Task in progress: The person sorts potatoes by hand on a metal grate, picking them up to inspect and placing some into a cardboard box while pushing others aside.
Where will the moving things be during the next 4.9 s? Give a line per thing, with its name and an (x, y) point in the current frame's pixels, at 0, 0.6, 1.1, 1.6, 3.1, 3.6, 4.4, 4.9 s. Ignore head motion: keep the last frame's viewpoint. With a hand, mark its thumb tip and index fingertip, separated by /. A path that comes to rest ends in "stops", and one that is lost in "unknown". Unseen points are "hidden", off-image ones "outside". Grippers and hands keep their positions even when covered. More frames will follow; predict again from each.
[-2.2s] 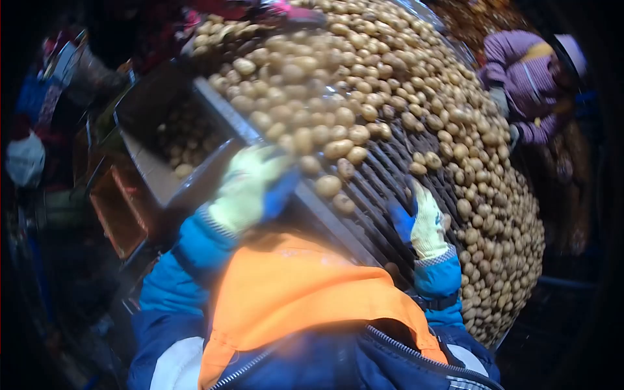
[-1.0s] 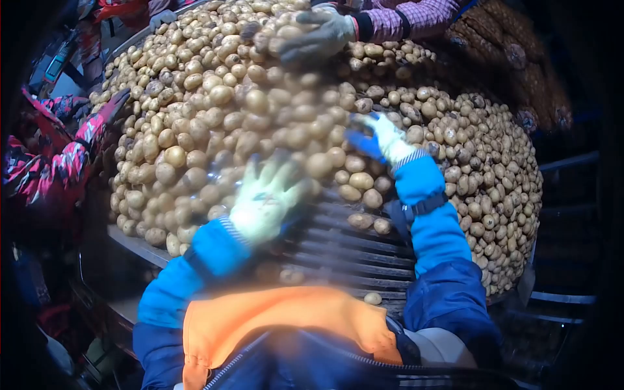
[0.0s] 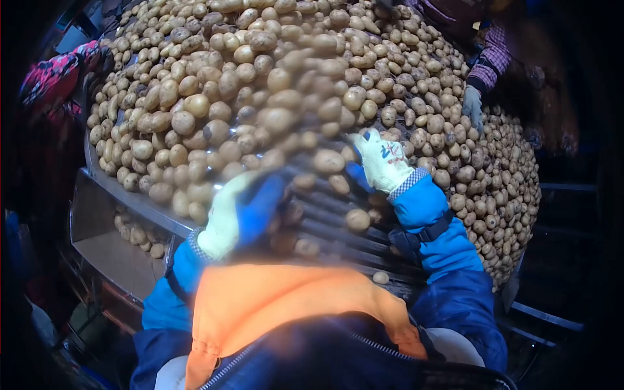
round tan potato: (329, 161) (255, 170) hidden hidden hidden hidden hidden hidden
round golden potato: hidden hidden (276, 103) (249, 140) hidden hidden hidden hidden
left hand: (279, 185)/(284, 175) (236, 217)/(253, 208) (174, 188)/(198, 190) (187, 166)/(216, 159) (157, 76)/(139, 56) (288, 178)/(298, 150) (280, 167)/(291, 140) (276, 169)/(287, 155)
right hand: (365, 160)/(353, 137) (250, 180)/(225, 161) (258, 137)/(271, 106) (249, 149)/(250, 125) (252, 58)/(264, 30) (377, 120)/(385, 102) (350, 111)/(351, 81) (383, 87)/(389, 62)

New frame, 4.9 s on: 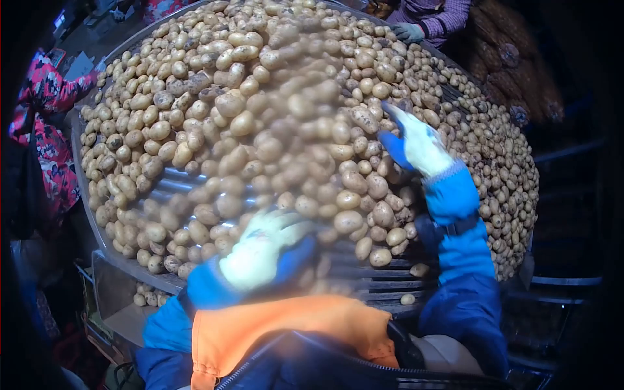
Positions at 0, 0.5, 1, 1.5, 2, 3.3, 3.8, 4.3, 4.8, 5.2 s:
large oblong blemished potato: (364, 119) (286, 176) (231, 217) (195, 299) (152, 352) hidden hidden hidden hidden hidden
round pale potato: hidden hidden (309, 103) (211, 268) (166, 345) hidden hidden hidden hidden hidden
left hand: (307, 245)/(314, 230) (239, 174)/(278, 163) (210, 177)/(252, 170) (179, 242)/(206, 231) (134, 335)/(136, 314) (207, 239)/(212, 212) (160, 191)/(150, 171) (219, 259)/(214, 223) (209, 255)/(204, 233) (209, 265)/(206, 256)
right hand: (386, 135)/(387, 105) (317, 110)/(308, 97) (318, 87)/(299, 84) (206, 278)/(191, 241) (189, 309)/(170, 281) (295, 274)/(258, 256) (276, 233)/(281, 187) (306, 224)/(312, 186) (392, 252)/(391, 234) (379, 251)/(378, 234)

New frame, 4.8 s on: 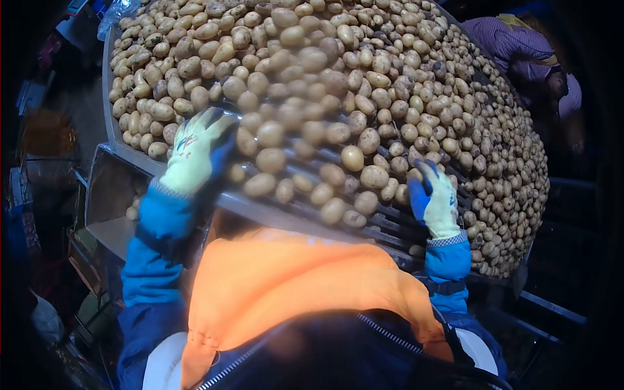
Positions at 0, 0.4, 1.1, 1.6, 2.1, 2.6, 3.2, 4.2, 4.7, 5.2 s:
smooth oval potato: (374, 176) (374, 176) (353, 145) (241, 175) (205, 177) hidden hidden hidden hidden hidden
left hand: (228, 142)/(232, 116) (229, 145)/(227, 137) (274, 161)/(283, 163) (227, 153)/(251, 132) (210, 147)/(215, 125) (211, 154)/(203, 125) (198, 86)/(192, 86) (286, 100)/(283, 85) (342, 68)/(342, 51) (254, 62)/(246, 57)
right hand: (416, 181)/(418, 162) (405, 175)/(406, 157) (371, 128)/(347, 124) (301, 132)/(296, 121) (343, 142)/(339, 130) (339, 161)/(338, 134) (376, 78)/(386, 62) (390, 71)/(398, 52) (413, 175)/(418, 165) (347, 33)/(357, 12)

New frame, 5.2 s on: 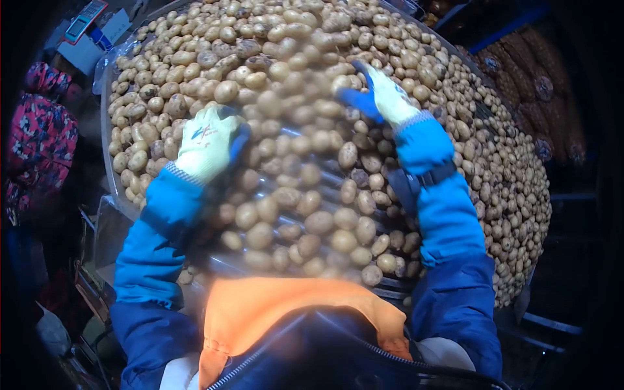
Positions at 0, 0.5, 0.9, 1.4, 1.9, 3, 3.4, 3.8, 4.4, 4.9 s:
small yellow potato: hidden hidden hidden hidden hidden (292, 219) (288, 214) (285, 233) (269, 235) (272, 233)
small yellow potato: hidden hidden hidden hidden hidden hidden hidden (293, 216) (280, 222) (283, 219)
left hand: (246, 133)/(238, 126) (237, 107)/(235, 95) (281, 138)/(295, 125) (276, 156)/(270, 142) (297, 178)/(311, 177) (287, 188)/(315, 203) (275, 186)/(306, 191) (294, 208)/(308, 191) (287, 219)/(300, 193) (287, 226)/(300, 193)
right hand: (342, 93)/(353, 64) (258, 188)/(260, 147) (363, 195)/(358, 176) (385, 156)/(376, 138) (363, 143)/(374, 141) (314, 118)/(313, 110) (315, 130)/(315, 123) (371, 138)/(374, 118) (392, 234)/(396, 212) (400, 156)/(399, 142)

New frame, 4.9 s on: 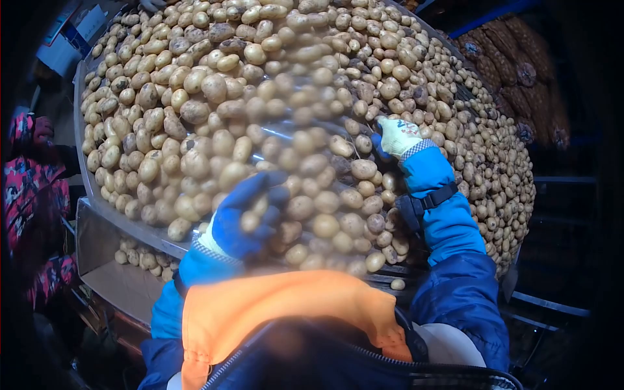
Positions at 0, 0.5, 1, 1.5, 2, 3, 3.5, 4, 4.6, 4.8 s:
small yellow potato: (250, 221) (261, 222) (255, 258) (231, 261) (232, 266) (118, 310) hidden hidden hidden hidden
small yellow potato: (260, 206) (270, 209) (247, 223) (223, 238) (230, 243) (105, 304) hidden hidden hidden hidden
small tan potato: hidden hidden hidden (239, 227) (248, 261) hidden hidden hidden hidden hidden
left hand: (265, 213)/(277, 177) (274, 207)/(291, 177) (246, 241)/(286, 204) (214, 230)/(259, 211) (225, 248)/(253, 196) (92, 301)/(92, 293) (52, 288)/(53, 282) (279, 244)/(305, 220) (242, 192)/(253, 178) (235, 155)/(228, 141)
right hand: (380, 137)/(378, 122) (374, 140)/(381, 119) (271, 216)/(270, 182) (239, 235)/(241, 213) (239, 193)/(241, 195) (271, 167)/(275, 171) (325, 158)/(322, 168) (412, 238)/(433, 212) (279, 219)/(273, 182) (258, 212)/(252, 178)

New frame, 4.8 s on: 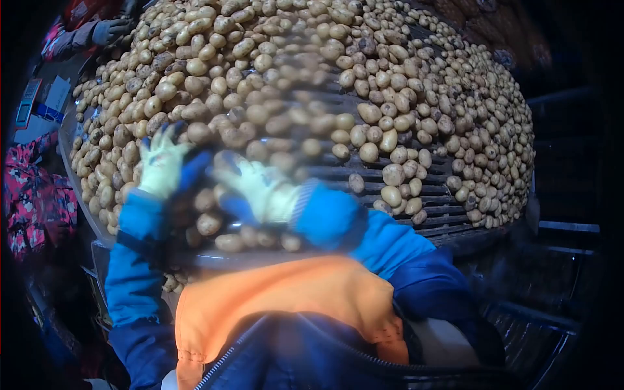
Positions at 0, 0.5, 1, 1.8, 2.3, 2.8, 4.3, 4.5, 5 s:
tiny brownish potato: hidden hidden hidden hidden (275, 183) (232, 177) hidden hidden (229, 203)
left hand: (200, 158)/(193, 149) (213, 148)/(210, 130) (260, 175)/(259, 162) (267, 141)/(295, 143) (261, 140)/(293, 148) (243, 196)/(241, 150) (230, 190)/(250, 179) (222, 188)/(239, 179) (230, 192)/(245, 177)
right hand: (228, 199)/(215, 171) (346, 126)/(357, 105) (354, 165)/(353, 147) (324, 145)/(322, 124) (319, 121)/(312, 104) (393, 171)/(398, 147) (324, 145)/(319, 119) (278, 141)/(264, 118) (361, 143)/(363, 133)

